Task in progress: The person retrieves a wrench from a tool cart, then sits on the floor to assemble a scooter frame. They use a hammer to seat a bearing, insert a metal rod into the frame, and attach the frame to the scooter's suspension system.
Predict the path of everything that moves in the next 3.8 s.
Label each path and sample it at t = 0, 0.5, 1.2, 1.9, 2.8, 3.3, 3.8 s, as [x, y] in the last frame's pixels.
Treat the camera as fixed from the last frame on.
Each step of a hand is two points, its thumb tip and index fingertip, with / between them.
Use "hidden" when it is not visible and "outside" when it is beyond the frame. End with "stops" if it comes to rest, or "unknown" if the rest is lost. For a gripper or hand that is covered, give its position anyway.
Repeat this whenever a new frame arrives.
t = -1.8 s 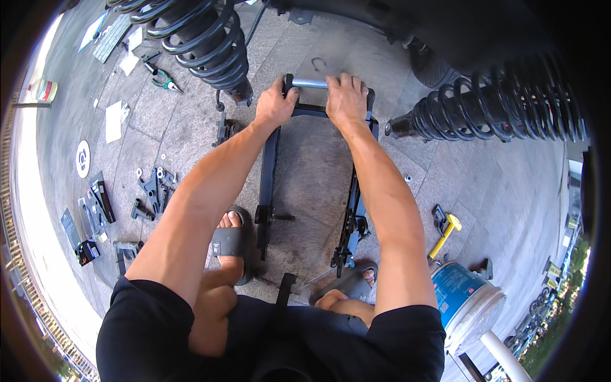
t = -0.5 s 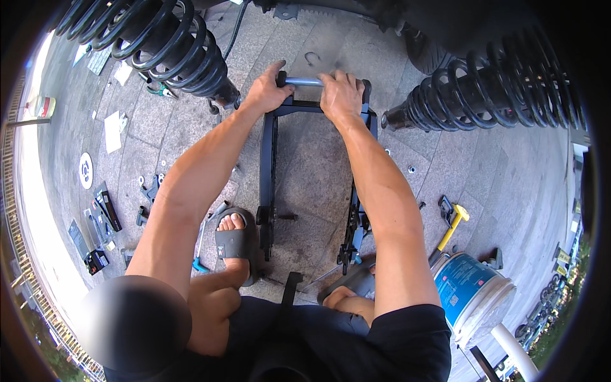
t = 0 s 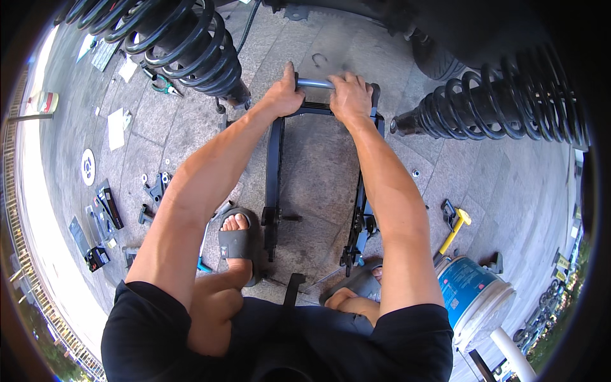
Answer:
left hand: [301, 90]/[286, 63] [306, 87]/[310, 79] [307, 88]/[311, 76] [307, 88]/[305, 68] [290, 85]/[293, 79] [296, 79]/[297, 77] [310, 83]/[302, 84]
right hand: [336, 93]/[331, 77] [337, 93]/[333, 77] [378, 91]/[379, 92] [368, 96]/[377, 88] [366, 95]/[378, 81] [369, 94]/[386, 87] [384, 96]/[386, 87]

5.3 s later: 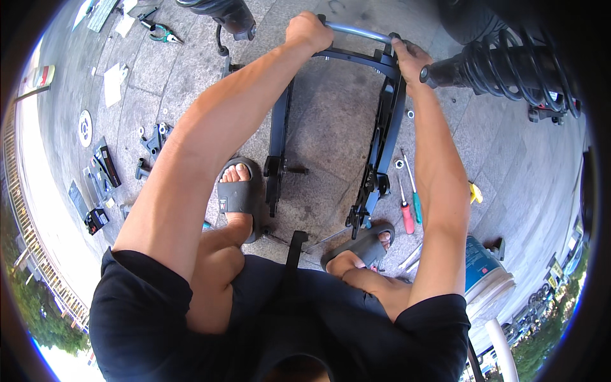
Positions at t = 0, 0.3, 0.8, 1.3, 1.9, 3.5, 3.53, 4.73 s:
silver metal rod: [357, 32] [358, 31] [358, 32] [355, 30] [349, 29] [339, 44] stops
black round bushing: hidden [403, 46] [405, 45] [402, 44] [398, 42] [399, 49] [399, 49] [413, 62]
left hand: [325, 29]/[315, 29] [324, 32]/[317, 29] [329, 31]/[313, 27] [329, 33]/[308, 26] [318, 31]/[296, 22] [307, 32]/[290, 21] [307, 32]/[290, 21] [291, 23]/[293, 21]
right hand: [393, 43]/[399, 45] [387, 45]/[399, 47] [384, 44]/[399, 47] [381, 44]/[394, 46] [381, 42]/[394, 42] [397, 44]/[393, 46] [397, 45]/[393, 46] [409, 57]/[414, 56]

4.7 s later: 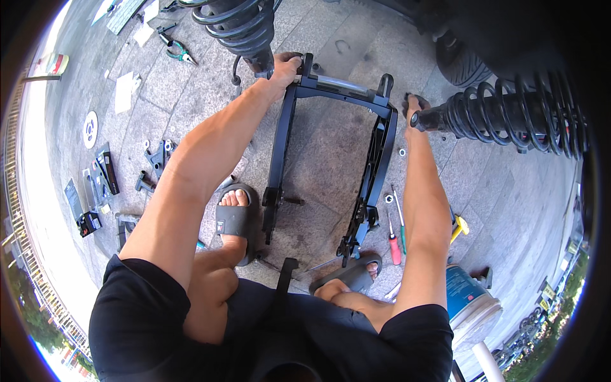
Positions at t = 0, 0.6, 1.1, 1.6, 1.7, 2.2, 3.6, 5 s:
black round bushing: [408, 103] hidden hidden hidden hidden hidden [412, 132] [412, 132]
left hand: [300, 60]/[302, 57] [296, 58]/[298, 57] [300, 61]/[303, 57] [298, 61]/[300, 58] [299, 60]/[301, 58] [300, 61]/[301, 61] [293, 59]/[295, 60] [292, 54]/[286, 56]
right hand: [405, 97]/[409, 97] [386, 87]/[390, 80] [309, 65]/[304, 70] [309, 67]/[306, 70] [312, 67]/[308, 69] [314, 67]/[313, 66] [319, 69]/[316, 64] [341, 81]/[343, 73]

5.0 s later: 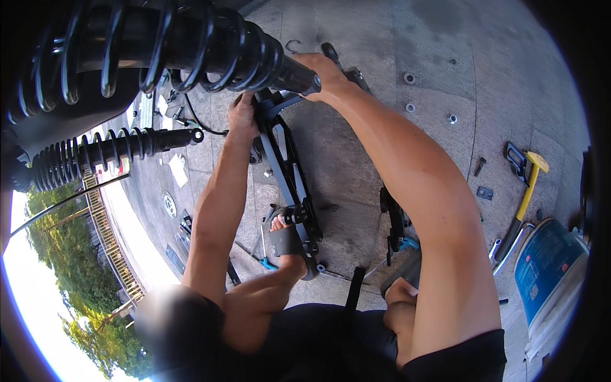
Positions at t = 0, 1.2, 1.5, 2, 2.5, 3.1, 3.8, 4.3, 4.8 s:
silver metal rod: hidden [304, 79] [302, 69] [298, 46] [322, 75] [327, 108] [289, 97] [288, 71] [298, 67]
black round bushing: [410, 78] [410, 77] [424, 68] [406, 50] [374, 66] [401, 71] [434, 91] [435, 87] [431, 86]
left hand: [252, 87]/[256, 89] [294, 67]/[287, 57] [309, 81]/[310, 68] [305, 52]/[304, 35] [336, 83]/[336, 63] [349, 118]/[353, 101] [305, 97]/[305, 81] [301, 73]/[304, 58] [310, 71]/[313, 55]
right hand: [294, 83]/[294, 73] [408, 83]/[409, 69] [412, 72]/[417, 64] [402, 63]/[398, 45] [378, 81]/[372, 56] [403, 81]/[404, 63] [432, 93]/[438, 83] [435, 89]/[438, 78] [430, 89]/[435, 76]

